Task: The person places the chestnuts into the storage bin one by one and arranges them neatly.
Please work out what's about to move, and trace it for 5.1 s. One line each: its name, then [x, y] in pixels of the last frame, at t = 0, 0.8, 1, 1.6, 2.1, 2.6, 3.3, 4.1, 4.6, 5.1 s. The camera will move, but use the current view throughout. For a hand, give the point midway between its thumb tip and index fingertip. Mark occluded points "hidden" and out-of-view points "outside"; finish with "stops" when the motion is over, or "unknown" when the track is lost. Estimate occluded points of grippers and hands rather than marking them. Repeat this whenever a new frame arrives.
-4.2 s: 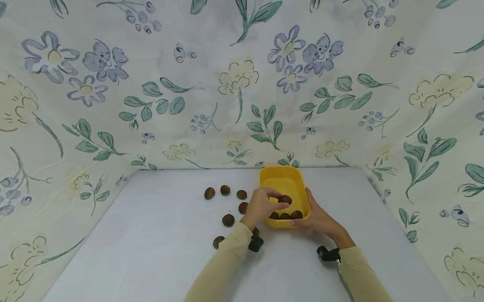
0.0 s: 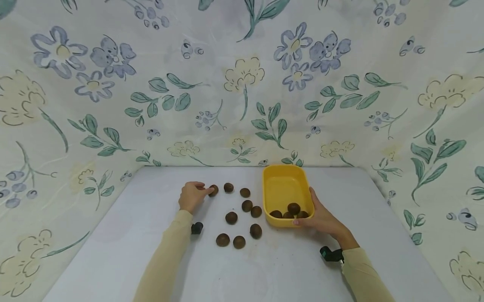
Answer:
brown chestnut: [213, 190] [214, 190] [214, 191] [218, 186] [227, 187] [246, 189] [265, 191] [280, 196] [282, 201] [283, 206]
left hand: [197, 186] [201, 190] [201, 191] [205, 186] [215, 187] [233, 190] [251, 191] [265, 197] [269, 201] [270, 206]

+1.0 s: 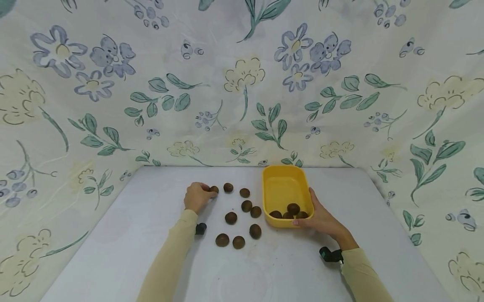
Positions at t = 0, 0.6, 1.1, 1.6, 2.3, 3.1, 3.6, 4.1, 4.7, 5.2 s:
brown chestnut: [214, 191] [218, 186] [227, 187] [245, 189] [265, 191] [279, 197] [282, 202] [283, 206] stops
left hand: [200, 191] [205, 186] [215, 187] [232, 190] [251, 191] [265, 197] [269, 202] [269, 206] [270, 208] [271, 203]

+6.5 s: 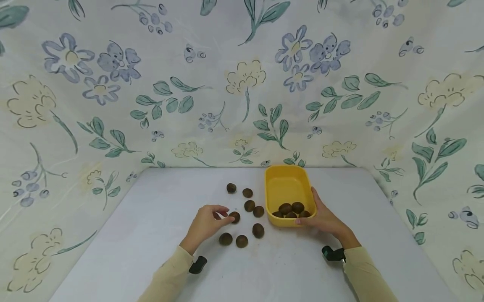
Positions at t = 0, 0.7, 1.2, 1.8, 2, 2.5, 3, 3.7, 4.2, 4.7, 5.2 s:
brown chestnut: [225, 239] [226, 238] [227, 237] [228, 226] [232, 221] [242, 210] [252, 201] [268, 195] [273, 199] [276, 205] [278, 206]
left hand: [219, 214] [214, 237] [215, 238] [218, 225] [221, 220] [231, 211] [239, 203] [254, 195] [260, 199] [263, 203] [263, 205]

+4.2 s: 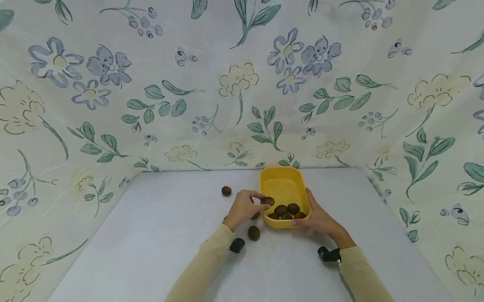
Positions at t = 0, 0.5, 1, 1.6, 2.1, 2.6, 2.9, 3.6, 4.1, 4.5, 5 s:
brown chestnut: [268, 201] [270, 207] [272, 208] [275, 184] stops
brown chestnut: [225, 219] [225, 219] [225, 219] [225, 219] [225, 219] [225, 219] [225, 219] [225, 219] [229, 221] [228, 219] [232, 207]
left hand: [255, 201] [259, 206] [259, 208] [259, 209] [259, 206] [240, 195] [223, 197] [215, 216] [219, 221] [218, 218] [223, 205]

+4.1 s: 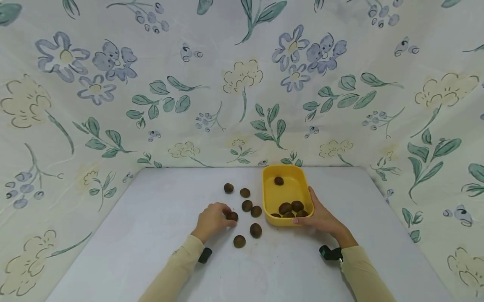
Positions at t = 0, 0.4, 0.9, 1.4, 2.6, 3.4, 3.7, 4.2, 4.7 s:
brown chestnut: [232, 217] [231, 215] [236, 203] [249, 199] [273, 201] [275, 205] stops
left hand: [222, 218] [220, 215] [225, 202] [238, 199] [260, 199] [264, 206] [264, 207] [264, 207] [263, 198]

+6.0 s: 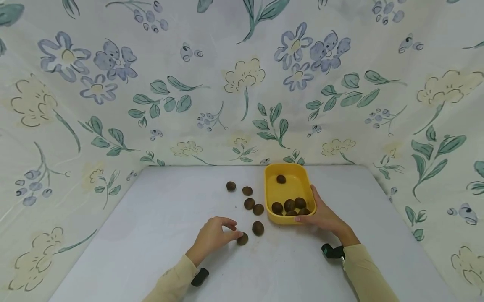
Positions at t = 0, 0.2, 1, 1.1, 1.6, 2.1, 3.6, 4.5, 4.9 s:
brown chestnut: [242, 238] [243, 238] [242, 238] [242, 237] [239, 226] [246, 210] [268, 189] [275, 196] [275, 198]
left hand: [228, 228] [230, 233] [231, 238] [230, 236] [228, 225] [234, 209] [255, 188] [262, 195] [263, 197]

